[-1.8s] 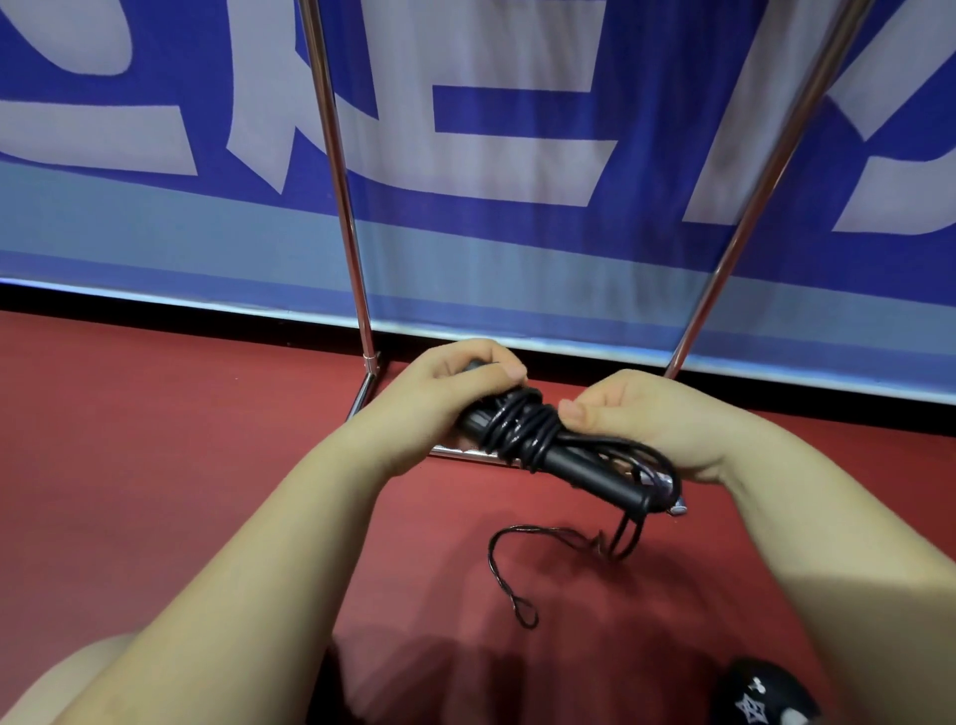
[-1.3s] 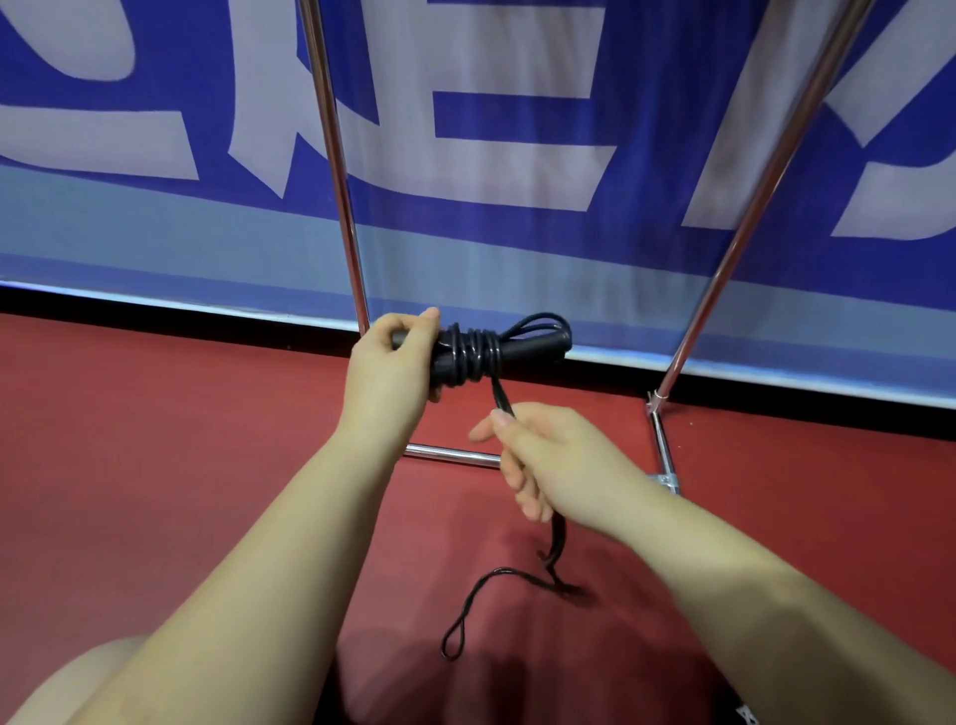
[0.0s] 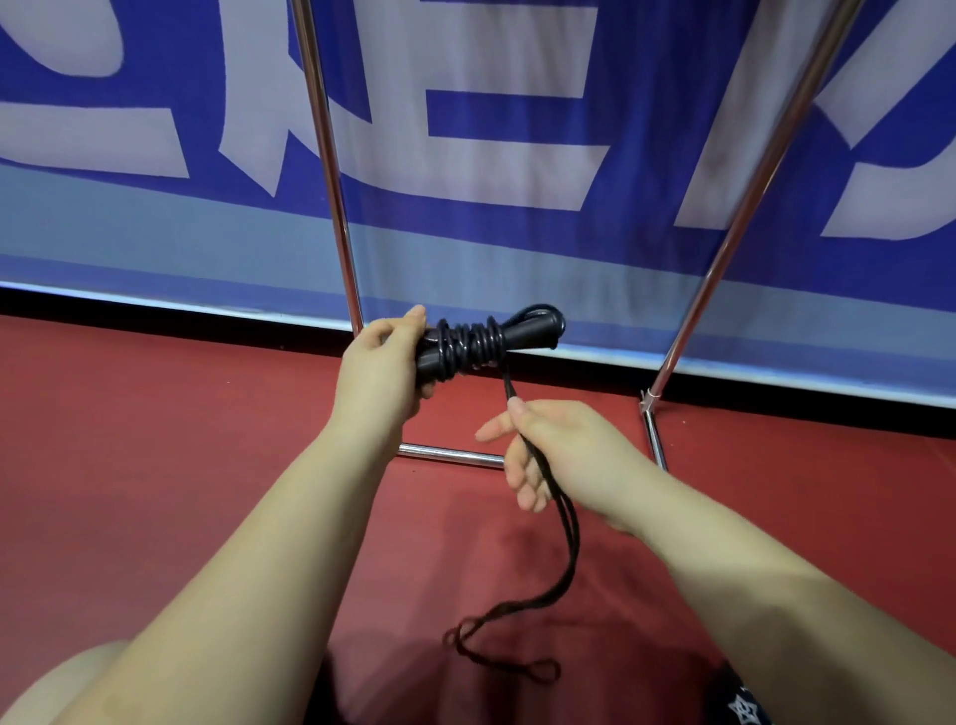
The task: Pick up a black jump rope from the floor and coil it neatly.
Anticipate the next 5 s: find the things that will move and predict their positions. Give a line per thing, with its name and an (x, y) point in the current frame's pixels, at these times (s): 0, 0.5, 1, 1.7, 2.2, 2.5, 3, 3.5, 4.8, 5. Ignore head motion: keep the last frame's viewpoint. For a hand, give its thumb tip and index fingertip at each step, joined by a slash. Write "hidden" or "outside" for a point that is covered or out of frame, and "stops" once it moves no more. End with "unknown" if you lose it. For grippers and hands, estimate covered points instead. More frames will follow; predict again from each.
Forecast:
black jump rope: (478, 345) (511, 418) (550, 415) (515, 346) (515, 344) (521, 365) (499, 409) (489, 361) (536, 451) (550, 469)
left hand: (419, 304)/(428, 335) (483, 357)/(471, 379) (505, 350)/(503, 376) (453, 309)/(462, 337) (483, 327)/(468, 314) (506, 355)/(509, 347) (523, 480)/(513, 440) (532, 399)/(505, 380) (543, 492)/(505, 462) (545, 503)/(523, 469)
right hand: (504, 401)/(476, 443) (545, 407)/(542, 400) (582, 368)/(610, 438) (565, 321)/(540, 362) (561, 320)/(530, 356) (559, 336)/(567, 371) (526, 382)/(508, 382) (540, 364)/(531, 407) (560, 411)/(567, 424) (568, 424)/(584, 447)

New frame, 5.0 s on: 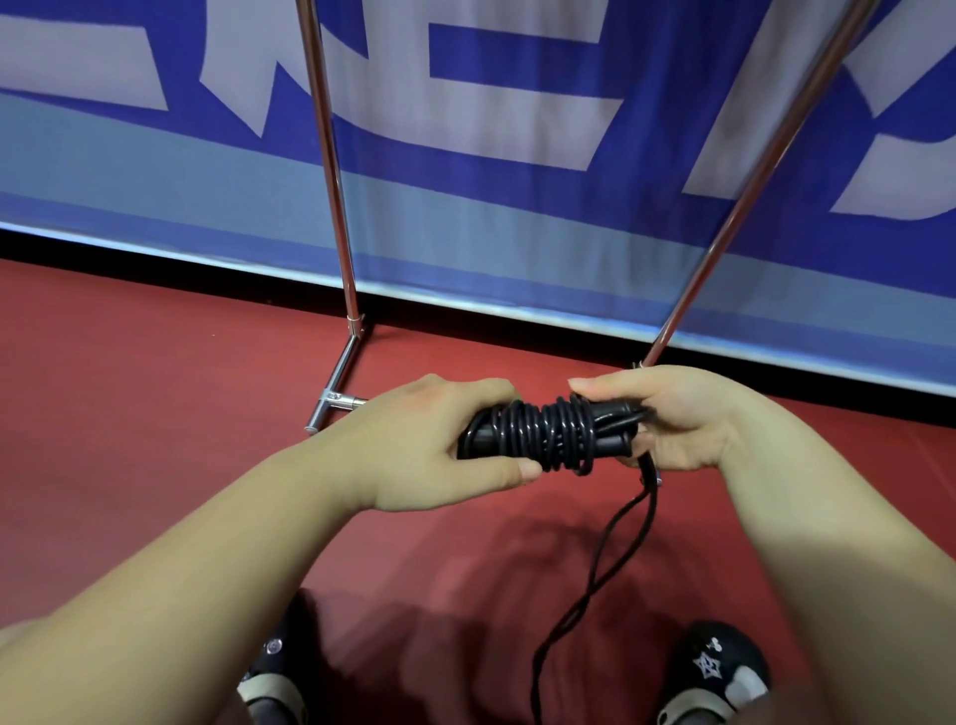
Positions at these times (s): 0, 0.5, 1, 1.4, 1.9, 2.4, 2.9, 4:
black jump rope: (544, 433) (505, 341) (480, 342) (503, 409) (523, 363) (453, 300) (468, 338) (526, 409)
left hand: (538, 468)/(515, 433) (499, 347)/(492, 338) (485, 349)/(480, 327) (495, 420)/(508, 391) (496, 370)/(526, 356) (445, 305)/(453, 305) (462, 354)/(457, 318) (507, 426)/(536, 388)
right hand: (564, 390)/(580, 414) (546, 338)/(524, 362) (511, 398)/(508, 410) (516, 378)/(530, 378) (554, 329)/(566, 347) (510, 375)/(505, 398) (532, 350)/(526, 365) (543, 336)/(564, 376)

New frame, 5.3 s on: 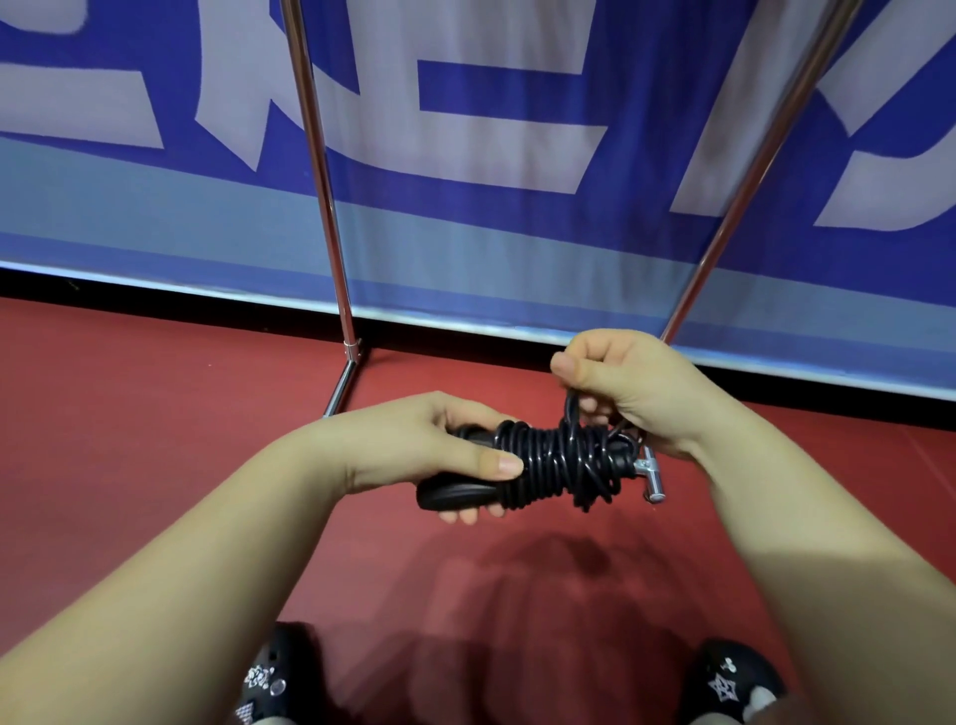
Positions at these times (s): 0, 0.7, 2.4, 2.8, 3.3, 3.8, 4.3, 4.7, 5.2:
black jump rope: (535, 463) (521, 378) (481, 434) (492, 416) (494, 425) (502, 430) (505, 431) (506, 435) (498, 438)
left hand: (527, 467)/(546, 459) (514, 368)/(522, 399) unknown
right hand: (548, 368)/(572, 382) (568, 321)/(542, 333) (470, 356)/(498, 384) (537, 333)/(545, 378) (568, 298)/(527, 315) (533, 336)/(551, 317) (538, 328)/(561, 334) (533, 333)/(542, 340) (518, 349)/(528, 309)

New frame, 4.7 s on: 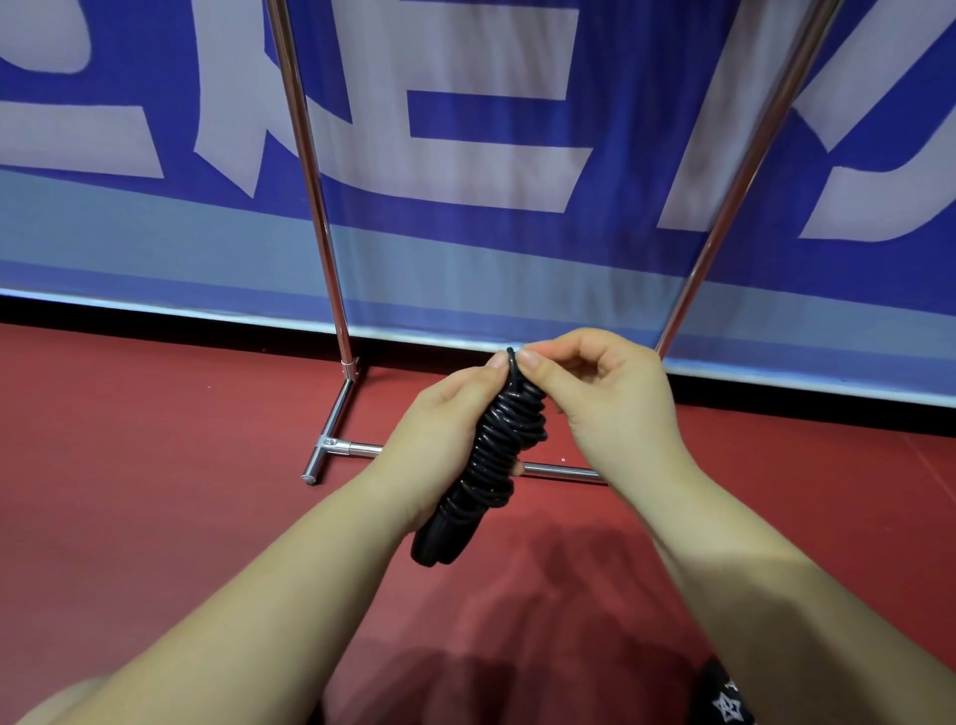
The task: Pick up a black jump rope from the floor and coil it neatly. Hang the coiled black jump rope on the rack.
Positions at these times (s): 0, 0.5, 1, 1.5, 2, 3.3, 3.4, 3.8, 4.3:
black jump rope: (491, 454) (484, 458) (472, 449) (505, 447) (526, 440) (739, 125) outside outside outside
left hand: (512, 353)/(536, 392) (505, 347)/(537, 393) (480, 334)/(517, 383) (520, 355)/(538, 383) (544, 379)/(557, 375) outside unknown
right hand: (516, 354)/(523, 360) (502, 370)/(510, 330) (484, 381)/(504, 361) (564, 340)/(545, 339) (561, 337)/(548, 344) unknown

